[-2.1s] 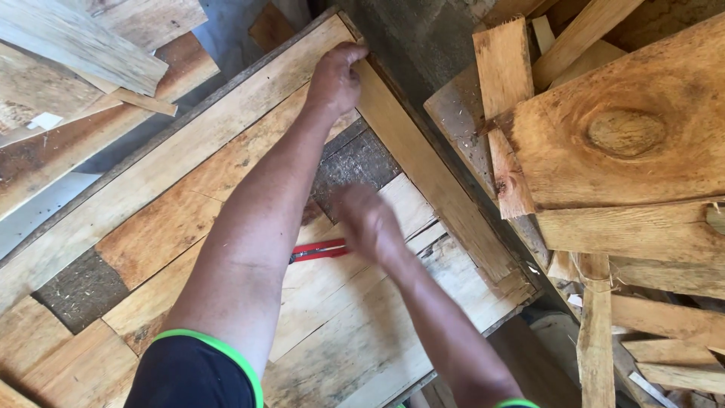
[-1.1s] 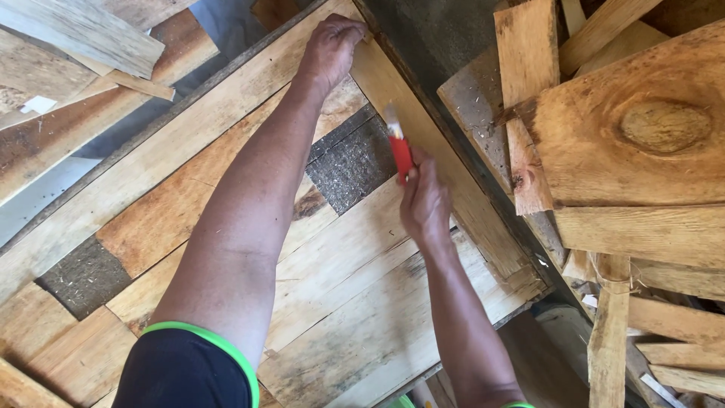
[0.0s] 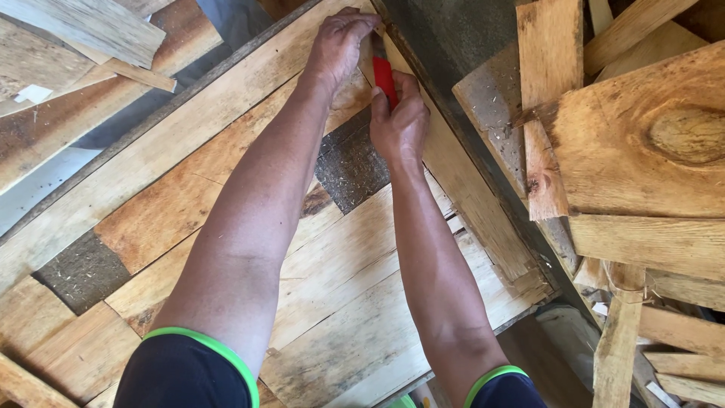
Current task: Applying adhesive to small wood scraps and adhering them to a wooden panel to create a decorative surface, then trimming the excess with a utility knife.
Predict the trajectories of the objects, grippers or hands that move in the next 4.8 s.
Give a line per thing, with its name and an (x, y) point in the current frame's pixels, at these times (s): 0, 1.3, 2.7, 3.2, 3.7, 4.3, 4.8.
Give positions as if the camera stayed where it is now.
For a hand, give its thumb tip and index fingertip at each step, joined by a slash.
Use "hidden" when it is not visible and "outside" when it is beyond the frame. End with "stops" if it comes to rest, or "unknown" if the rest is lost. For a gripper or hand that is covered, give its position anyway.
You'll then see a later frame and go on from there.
red utility knife: (384, 77) (336, 264) (347, 273) stops
small strip of brown tape: hidden hidden hidden outside outside outside (267, 360)
left hand: (365, 22)/(378, 18) (201, 265)/(230, 249) (221, 383)/(252, 366) (231, 401)/(261, 401) outside (219, 405)/(217, 400) (269, 361)/(247, 333)
right hand: (378, 90)/(394, 74) (360, 275)/(347, 251) (263, 407)/(232, 403) outside outside (299, 406)/outside (273, 350)/(270, 348)

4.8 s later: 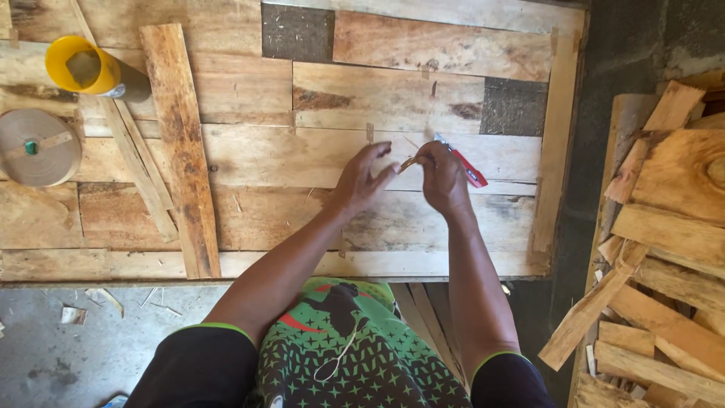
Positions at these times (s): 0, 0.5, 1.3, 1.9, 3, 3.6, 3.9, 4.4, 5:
red utility knife: (467, 167) (467, 167) (467, 167) (467, 167) (467, 167) (467, 167) (444, 164) (494, 61) (453, 30)
small strip of brown tape: (408, 163) (445, 86) (432, 38) (430, 36) (428, 34) (424, 36) (423, 38) (428, 36) (426, 32)
left hand: (397, 169)/(387, 145) (445, 99)/(443, 83) (429, 42)/(427, 47) (429, 30)/(430, 42) (419, 33)/(427, 41) (426, 46)/(426, 52) stops
right hand: (422, 157)/(421, 155) (461, 81)/(458, 79) (431, 25)/(435, 23) (427, 25)/(432, 23) (429, 35)/(445, 16) (446, 162)/(457, 136) (443, 175)/(451, 155) (491, 69)/(497, 58) (460, 38)/(455, 22)

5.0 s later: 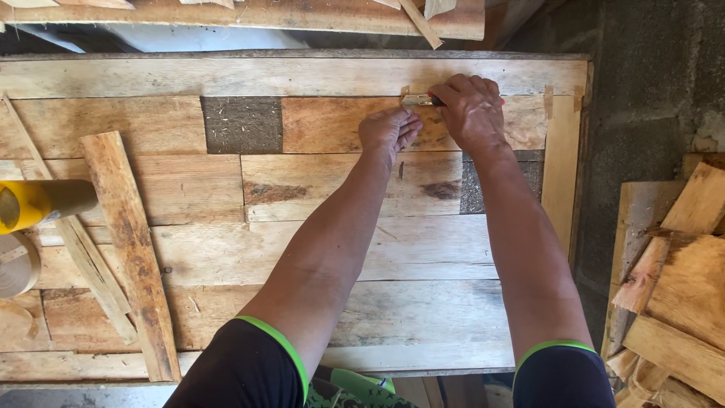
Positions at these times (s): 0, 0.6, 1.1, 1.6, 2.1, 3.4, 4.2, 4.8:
red utility knife: (432, 100) (425, 100) (440, 101) (418, 92) (403, 120) (345, 407) (345, 407) (358, 360)
left hand: (407, 107)/(409, 112) (405, 108)/(406, 110) (411, 104)/(413, 106) (350, 171)/(360, 176) (250, 294)/(253, 290) (288, 380)/(288, 372) (295, 343)/(289, 320) (304, 329)/(292, 293)
right hand: (440, 108)/(433, 90) (444, 101)/(427, 90) (458, 101)/(443, 91) (405, 94)/(428, 88) (400, 127)/(414, 108) (290, 377)/(293, 370) (352, 356)/(354, 343) (390, 339)/(383, 318)

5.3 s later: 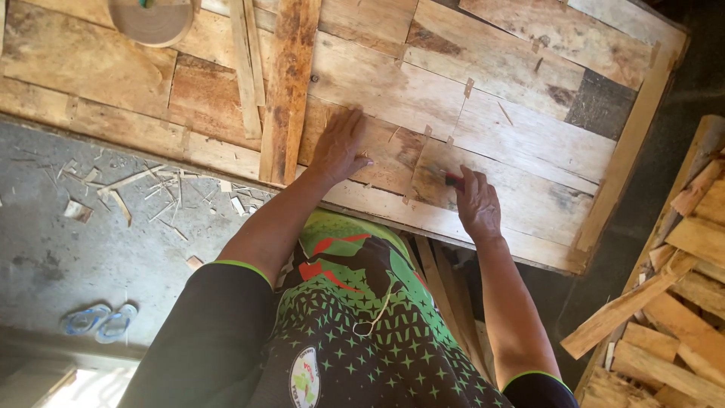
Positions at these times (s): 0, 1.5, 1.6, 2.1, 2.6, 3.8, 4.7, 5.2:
red utility knife: (454, 180) (393, 114) (393, 116) (394, 118) (407, 129) (426, 149) (403, 132) (418, 136)
left hand: (371, 162)/(366, 114) (359, 152)/(357, 108) (359, 151)/(357, 107) (358, 154)/(356, 110) (357, 153)/(356, 110) (355, 140)/(370, 114) (353, 145)/(366, 117) (356, 156)/(333, 113)
right hand: (458, 193)/(464, 166) (416, 126)/(399, 105) (416, 127)/(399, 107) (417, 129)/(400, 105) (431, 142)/(416, 124) (441, 161)/(431, 144) (422, 139)/(408, 124) (431, 146)/(426, 128)

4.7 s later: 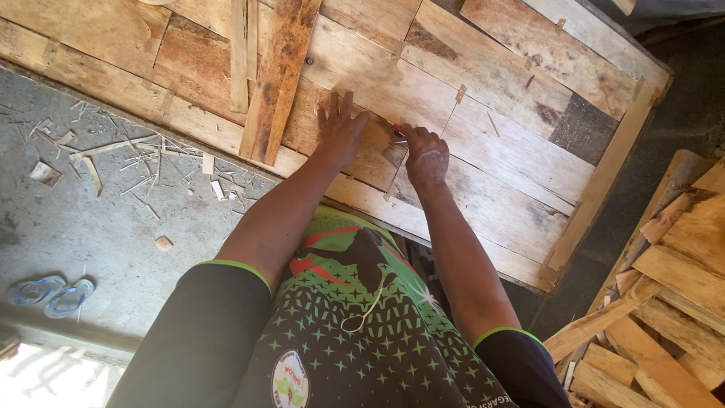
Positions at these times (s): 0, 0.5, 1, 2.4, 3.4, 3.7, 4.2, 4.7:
red utility knife: (399, 130) (413, 135) (399, 131) (358, 138) (285, 136) (280, 135) (280, 140) (284, 128)
long dark-stained veneer strip: (292, 48) (292, 48) (288, 51) (291, 32) stops
left hand: (348, 138)/(365, 113) (349, 150)/(333, 102) (329, 143)/(317, 107) (323, 188)/(294, 153) (296, 198)/(279, 175) stops
right hand: (416, 143)/(405, 126) (424, 150)/(421, 132) (407, 149)/(408, 122) (347, 150)/(350, 143) (289, 145)/(301, 144) (284, 143)/(294, 141) (281, 147)/(286, 141) (278, 140)/(284, 126)

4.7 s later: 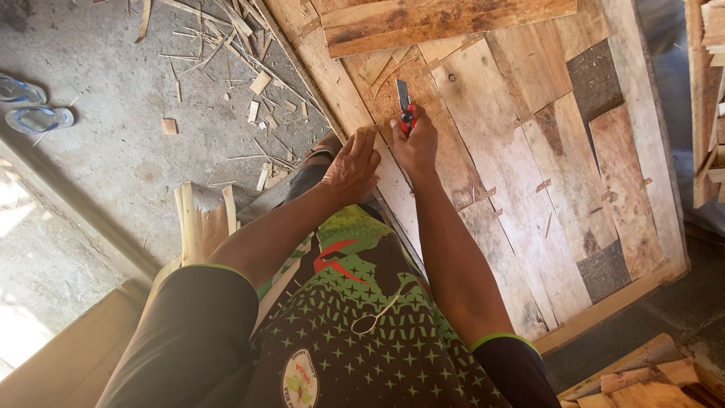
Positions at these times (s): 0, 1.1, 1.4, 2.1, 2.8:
red utility knife: (406, 113) (454, 185) (463, 247) (477, 301) (478, 256)
left hand: (378, 182)/(371, 150) (377, 185)/(374, 141) (388, 188)/(388, 144) (405, 159)/(395, 116) (431, 169)/(444, 127)
right hand: (392, 121)/(406, 112) (440, 188)/(444, 186) (453, 247)/(456, 245) (471, 298)/(473, 301) (470, 261)/(483, 258)

